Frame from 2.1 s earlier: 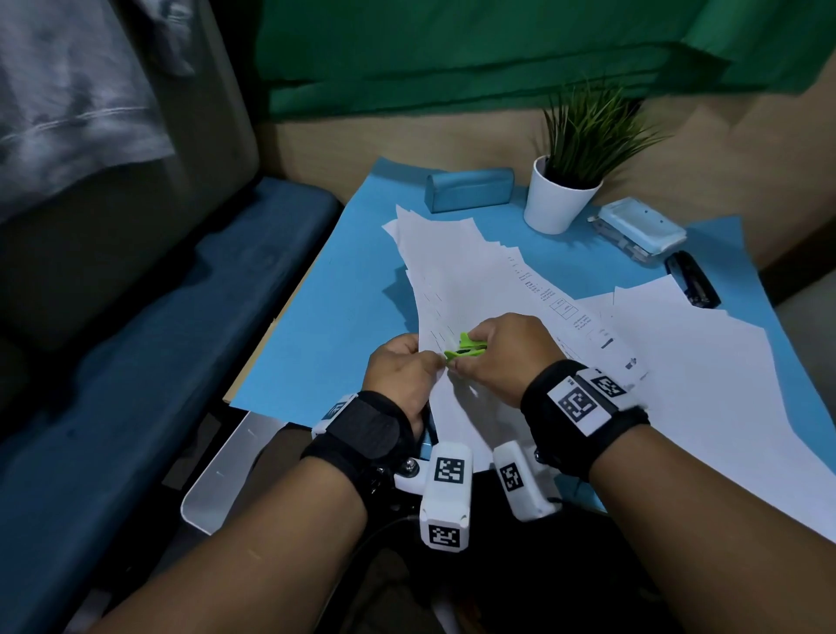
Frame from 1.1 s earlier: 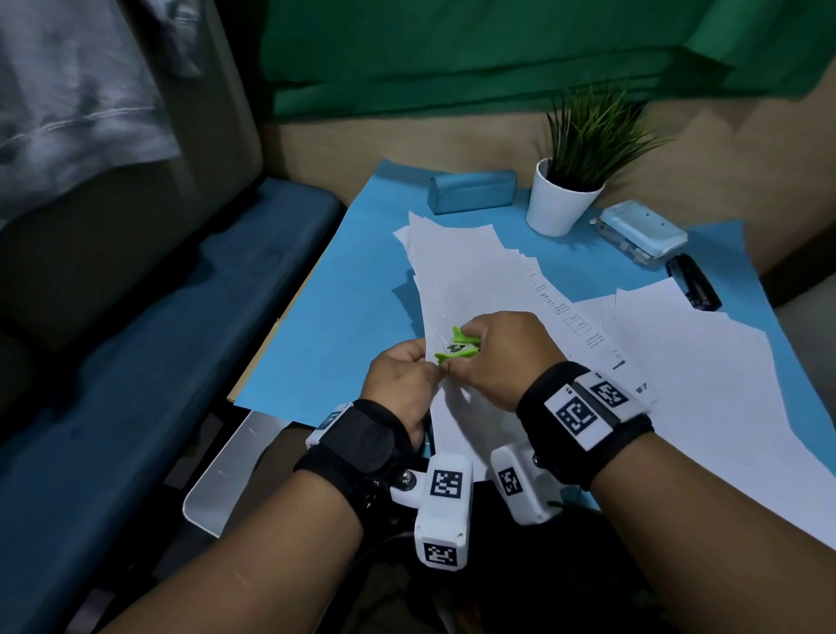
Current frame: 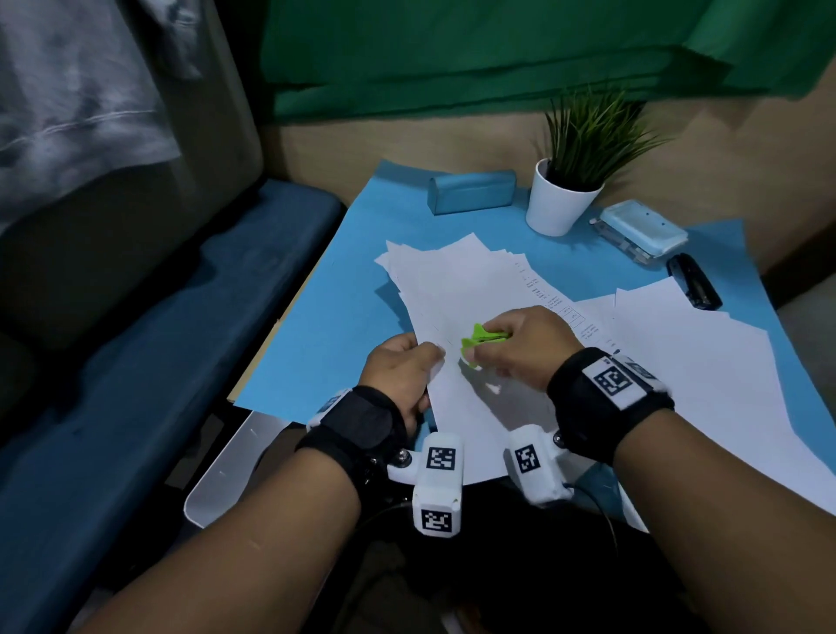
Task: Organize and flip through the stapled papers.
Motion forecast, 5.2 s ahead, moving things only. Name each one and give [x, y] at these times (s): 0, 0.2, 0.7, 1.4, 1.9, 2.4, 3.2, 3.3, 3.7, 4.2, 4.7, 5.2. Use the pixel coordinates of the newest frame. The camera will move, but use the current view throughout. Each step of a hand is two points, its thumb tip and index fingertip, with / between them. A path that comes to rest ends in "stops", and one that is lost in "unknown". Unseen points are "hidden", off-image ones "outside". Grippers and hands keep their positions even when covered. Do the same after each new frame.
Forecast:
stack of stapled white papers: [477, 320] [481, 304] [483, 302] [486, 322] [486, 310] [487, 306] [498, 319] [499, 318] [474, 355] [495, 304] [494, 393] [497, 390]
green staple remover: [485, 337] [467, 339] [461, 343] [484, 348] [470, 348] [468, 344] [478, 347] [482, 344] [504, 332] [466, 344] [464, 341] [459, 348]
left hand: [436, 360]/[438, 356] [441, 367]/[449, 353] [442, 379]/[456, 348] [425, 387]/[438, 370] [438, 371]/[449, 357] [440, 369]/[451, 353] [441, 368]/[444, 360] [441, 366]/[436, 361] [446, 370]/[453, 353] [444, 376]/[443, 345] [446, 375]/[449, 347] [453, 373]/[452, 347]
right hand: [464, 354]/[479, 346] [450, 353]/[459, 329] [443, 357]/[466, 350] [477, 354]/[480, 357] [452, 359]/[467, 346] [448, 355]/[467, 347] [472, 353]/[474, 358] [480, 347]/[479, 352] [483, 345]/[498, 341] [448, 356]/[467, 352] [448, 358]/[460, 344] [457, 358]/[466, 359]

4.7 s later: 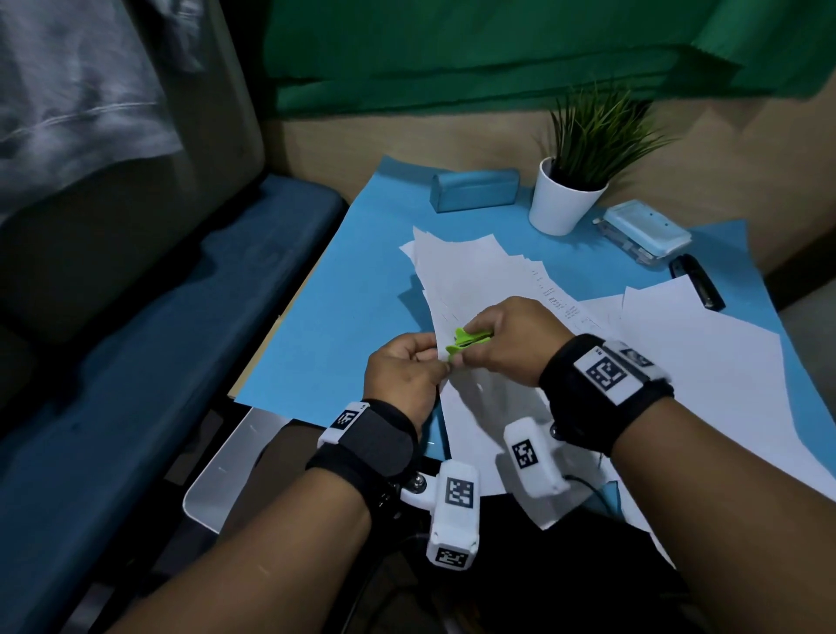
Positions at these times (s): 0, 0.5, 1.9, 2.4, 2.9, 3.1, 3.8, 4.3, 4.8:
green staple remover: [468, 340] [462, 347] [492, 331] [507, 340] [472, 336] [465, 334] [467, 333] [490, 330] [476, 327]
left hand: [448, 373]/[452, 346] [456, 372]/[455, 346] [441, 368]/[449, 352] [452, 357]/[437, 361] [445, 372]/[451, 353] [434, 379]/[453, 350] [438, 377]/[459, 353] [434, 365]/[436, 358] [437, 355]/[444, 349]
right hand: [451, 357]/[463, 342] [460, 356]/[469, 358] [485, 327]/[486, 334] [488, 357]/[497, 344] [455, 353]/[467, 337] [448, 348]/[471, 340] [454, 349]/[466, 349] [480, 334]/[493, 334] [457, 342]/[469, 317]

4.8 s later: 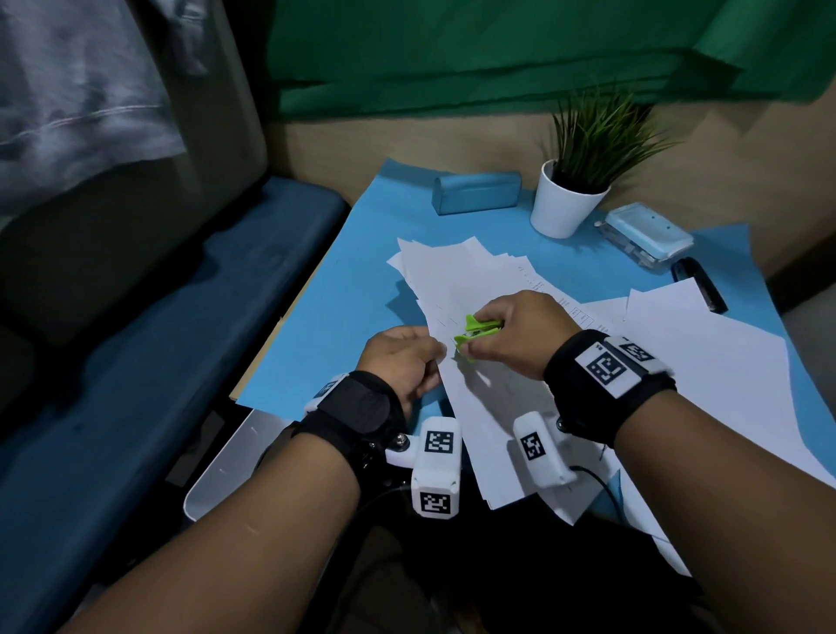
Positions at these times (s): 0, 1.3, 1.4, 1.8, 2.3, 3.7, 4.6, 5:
stack of stapled white papers: [503, 388] [484, 393] [490, 389] [505, 387] [501, 381] [501, 384] stops
green staple remover: [478, 329] [481, 331] [489, 328] [488, 328] [467, 318] [474, 321] [462, 322] [458, 336]
left hand: [438, 358]/[446, 351] [444, 359]/[442, 350] [443, 359]/[440, 350] [454, 339]/[444, 347] [450, 352]/[459, 329] [440, 352]/[449, 341] [443, 355]/[450, 326] [445, 364]/[453, 335]
right hand: [459, 345]/[471, 319] [476, 334]/[476, 339] [485, 328]/[487, 334] [470, 341]/[483, 337] [450, 331]/[466, 320] [457, 334]/[469, 328] [447, 336]/[457, 326] [451, 344]/[458, 346]

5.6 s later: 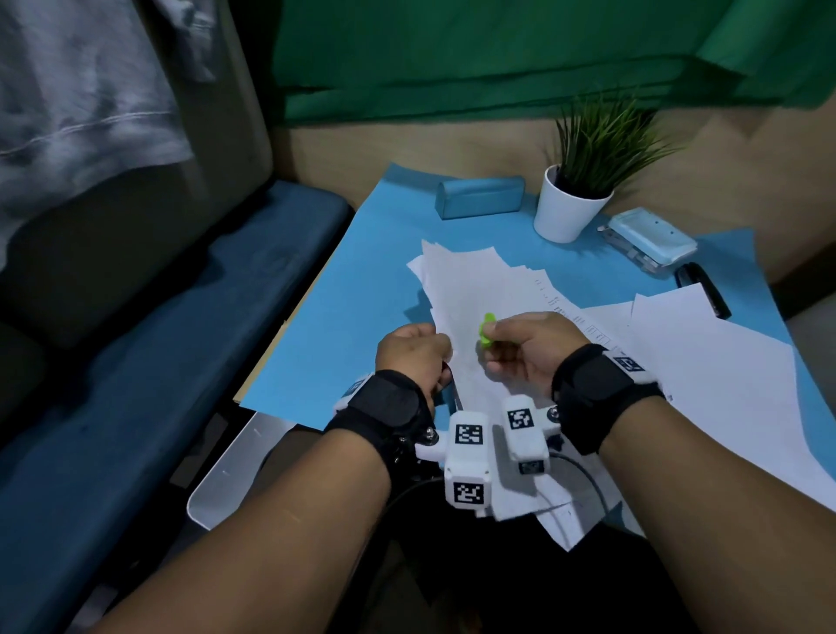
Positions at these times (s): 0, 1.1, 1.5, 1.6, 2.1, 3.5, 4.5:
stack of stapled white papers: [503, 390] [510, 385] [509, 389] [509, 387] [495, 384] [499, 367] [494, 374]
green staple remover: [487, 329] [470, 315] [471, 318] [471, 316] [495, 319] [452, 293] [450, 296]
left hand: [445, 356]/[444, 346] [460, 346]/[460, 346] [459, 344]/[452, 356] [457, 340]/[438, 351] [438, 341]/[428, 344] [431, 352]/[446, 319] [441, 319]/[429, 314]
right hand: [482, 331]/[486, 337] [455, 330]/[471, 315] [456, 334]/[464, 321] [455, 333]/[464, 323] [487, 321]/[490, 324] [435, 307]/[452, 282] [438, 310]/[450, 297]

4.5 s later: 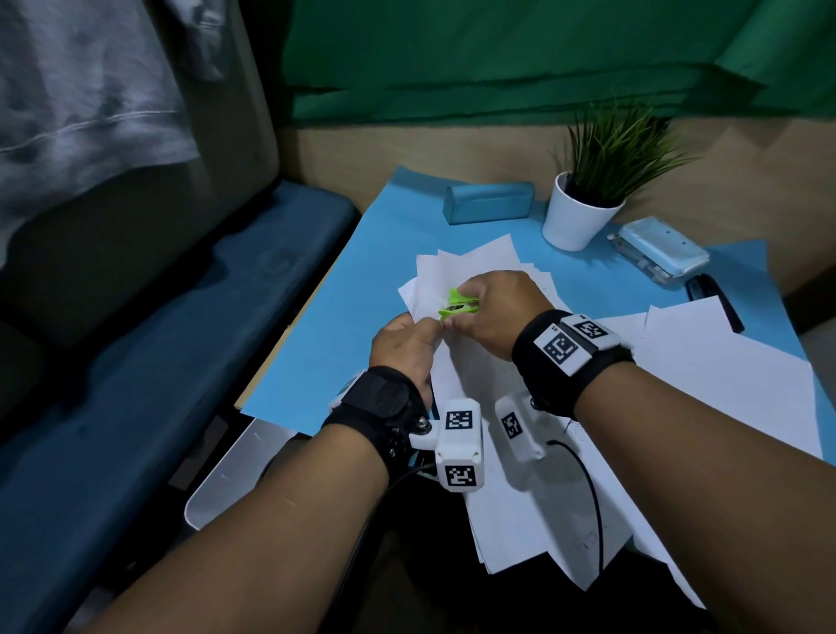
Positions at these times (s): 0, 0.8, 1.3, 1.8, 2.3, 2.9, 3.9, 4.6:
stack of stapled white papers: [503, 386] [503, 381] [504, 385] [502, 376] [510, 410] [501, 375] [464, 228] [471, 223]
green staple remover: [458, 305] [459, 304] [462, 308] [471, 313] [513, 331] [529, 338] [560, 322] [517, 179]
left hand: [449, 328]/[436, 322] [451, 325]/[434, 322] [449, 333]/[447, 332] [441, 324]/[423, 328] [456, 366]/[460, 355] [424, 326]/[445, 299] [412, 126]/[416, 131] [423, 120]/[458, 130]
right hand: [445, 318]/[458, 305] [443, 317]/[461, 297] [446, 318]/[463, 298] [463, 319]/[469, 322] [502, 332]/[505, 337] [521, 344]/[532, 345] [540, 330]/[551, 330] [506, 190]/[508, 185]

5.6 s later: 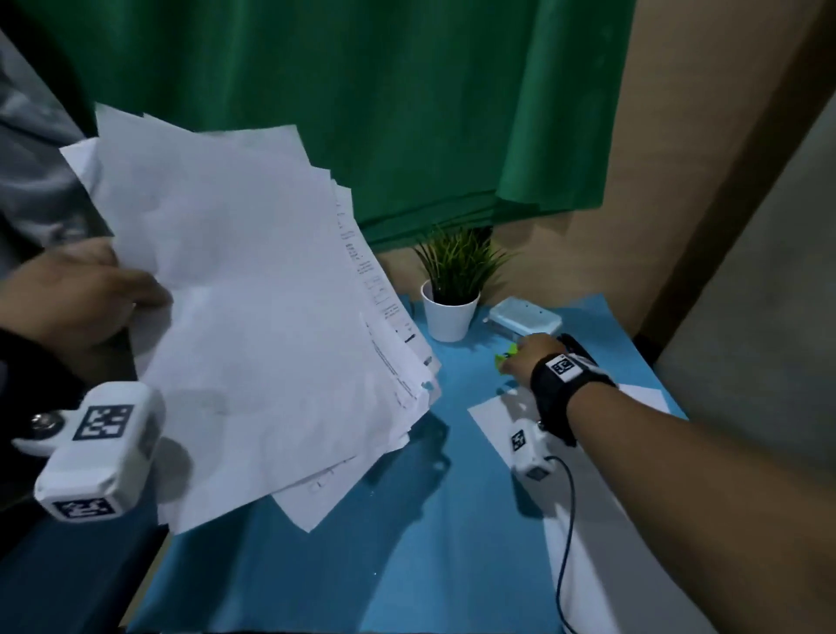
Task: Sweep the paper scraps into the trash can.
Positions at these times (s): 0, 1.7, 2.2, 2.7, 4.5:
stack of stapled white papers: [255, 314] hidden [634, 505] stops

